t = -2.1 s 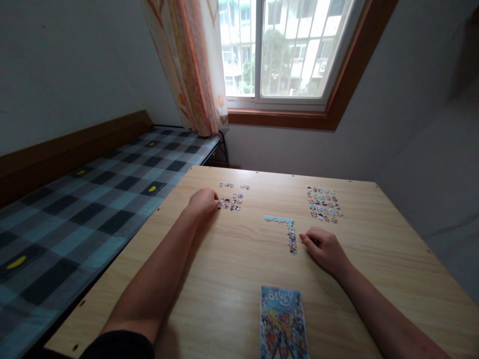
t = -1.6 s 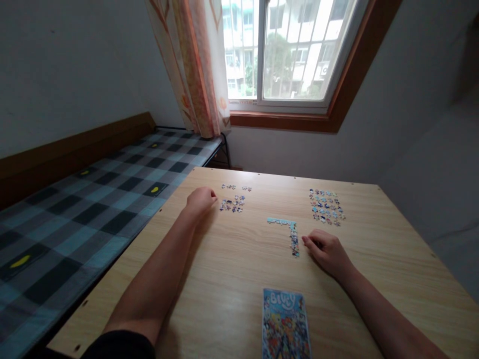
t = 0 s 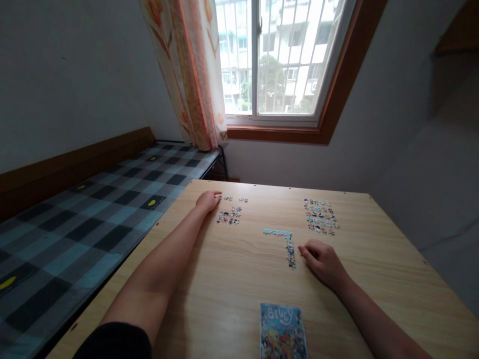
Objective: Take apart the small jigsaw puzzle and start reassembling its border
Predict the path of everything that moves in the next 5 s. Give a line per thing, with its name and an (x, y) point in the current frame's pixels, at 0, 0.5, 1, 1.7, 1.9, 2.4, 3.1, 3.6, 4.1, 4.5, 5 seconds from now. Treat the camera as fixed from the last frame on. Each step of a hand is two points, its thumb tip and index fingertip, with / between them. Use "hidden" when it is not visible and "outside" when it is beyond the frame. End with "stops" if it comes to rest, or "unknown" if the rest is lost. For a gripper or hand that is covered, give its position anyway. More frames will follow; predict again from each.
small multicolored jigsaw piece: (234, 208) (234, 208) (234, 208) (233, 205) (235, 199) (290, 251) (295, 267) (294, 271) (293, 264) (295, 264) (297, 264)
left hand: (221, 198)/(221, 194) (210, 188)/(214, 194) (213, 194)/(217, 201) (234, 208)/(233, 207) (239, 201)/(239, 198) (285, 254)/(294, 256) (292, 264)/(294, 263) (293, 274)/(293, 274) (293, 270)/(292, 267) (295, 269)/(292, 269) (299, 271)/(295, 271)
right hand: (300, 248)/(310, 261) (300, 248)/(309, 262) (300, 248)/(310, 262) (301, 245)/(307, 259) (301, 244)/(307, 257) (302, 243)/(308, 256) (303, 248)/(302, 253) (297, 256)/(292, 253) stops

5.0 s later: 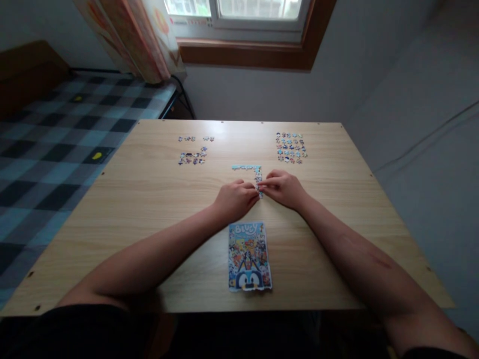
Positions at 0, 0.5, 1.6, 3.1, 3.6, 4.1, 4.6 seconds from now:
small multicolored jigsaw piece: (188, 162) (188, 162) (188, 162) (255, 192) (258, 197) stops
left hand: (260, 198)/(257, 199) (259, 197)/(255, 199) (187, 165)/(187, 165) (256, 192)/(260, 193) (258, 201)/(258, 198) (258, 201)/(260, 199) (257, 200)/(258, 202)
right hand: (260, 189)/(258, 185) (261, 193)/(256, 184) (267, 182)/(262, 178) (266, 182)/(261, 183) (259, 191)/(255, 189) stops

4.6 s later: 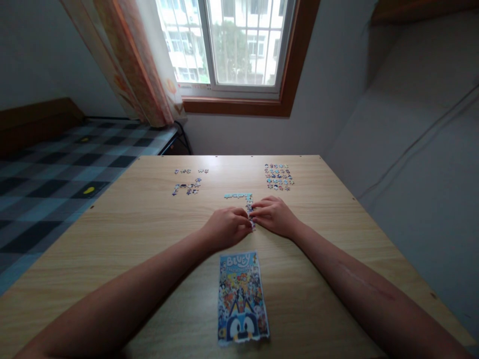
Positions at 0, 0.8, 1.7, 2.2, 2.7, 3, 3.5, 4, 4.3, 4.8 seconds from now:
small multicolored jigsaw piece: (189, 191) (189, 191) (189, 191) (189, 191) (189, 191) (183, 195) (190, 208) (238, 232) (250, 235) (254, 232)
left hand: (251, 228)/(252, 231) (252, 231)/(251, 224) (227, 195)/(231, 202) (204, 188)/(208, 190) (171, 191)/(175, 190) (183, 194)/(185, 194) (191, 211)/(191, 213) (234, 231)/(236, 233) (250, 235)/(252, 240) (253, 235)/(254, 236)
right hand: (253, 219)/(250, 218) (257, 213)/(254, 212) (263, 211)/(261, 213) (263, 212)/(261, 214) (263, 211)/(262, 213) (263, 211)/(262, 212) (262, 210)/(261, 213) (255, 223)/(252, 224) stops

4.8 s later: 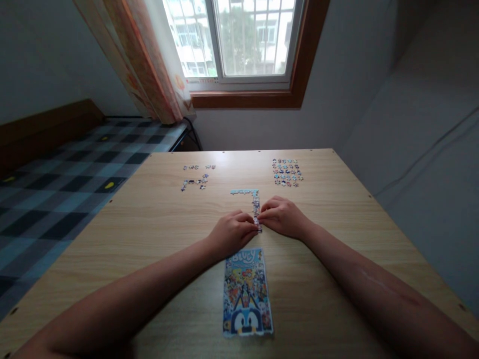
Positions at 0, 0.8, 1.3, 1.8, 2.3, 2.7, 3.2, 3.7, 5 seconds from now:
left hand: (258, 232)/(259, 233) (254, 232)/(253, 233) (248, 255)/(250, 251) (249, 245)/(255, 241) (253, 237)/(260, 229) (253, 239)/(259, 230) (212, 188)/(215, 192) (166, 177)/(172, 176) (159, 185)/(163, 180)
right hand: (260, 221)/(258, 222) (265, 214)/(261, 213) (267, 210)/(265, 213) (267, 212)/(264, 215) (265, 220)/(261, 222) (265, 218)/(259, 220) (264, 213)/(260, 216) (269, 209)/(265, 207) (264, 198)/(264, 202)

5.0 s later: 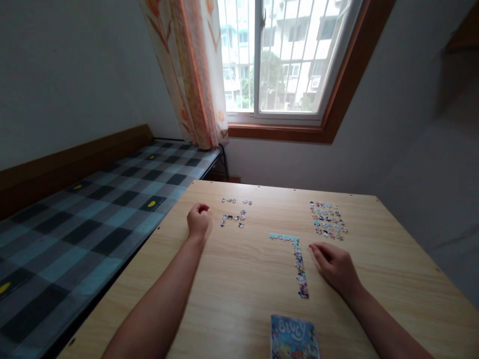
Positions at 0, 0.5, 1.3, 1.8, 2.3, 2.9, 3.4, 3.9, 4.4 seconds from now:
small pale blue jigsaw piece: (245, 202) (245, 202) (245, 202) (245, 202) (246, 202) (267, 213) (283, 239) (280, 238) (248, 236)
left hand: (204, 213)/(208, 209) (207, 213)/(213, 207) (210, 209)/(212, 203) (238, 201)/(240, 197) (244, 201)/(246, 200) (269, 216)/(269, 218) (281, 238)/(284, 245) (280, 241)/(281, 247) (247, 237)/(245, 244)
right hand: (313, 248)/(310, 250) (313, 248)/(309, 250) (312, 247)/(309, 250) (313, 245)/(309, 248) (312, 245)/(308, 247) (311, 245)/(306, 247) (288, 246)/(285, 236) (285, 243)/(283, 238) (282, 241)/(277, 240)

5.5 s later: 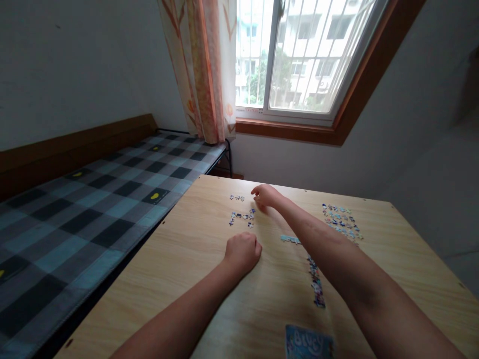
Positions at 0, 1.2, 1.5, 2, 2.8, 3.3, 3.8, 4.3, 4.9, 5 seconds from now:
small pale blue jigsaw piece: (233, 214) (233, 214) (233, 214) (233, 214) (233, 214) (233, 213) (234, 212) (276, 232) (280, 243) (282, 245)
left hand: (257, 242)/(253, 248) (257, 243)/(253, 248) (257, 243)/(253, 249) (258, 244)/(254, 248) (259, 238)/(254, 246) (240, 221)/(238, 227) (232, 215)/(234, 213) (272, 231)/(274, 228) (276, 241)/(278, 238) (277, 243)/(279, 241)
right hand: (256, 199)/(251, 194) (270, 223)/(261, 223) (264, 218)/(258, 218) (265, 222)/(257, 222) (275, 229)/(266, 225) (330, 255)/(324, 251) (330, 259)/(323, 257) (311, 237)/(302, 236) (296, 236)/(289, 232) (295, 238)/(287, 232)

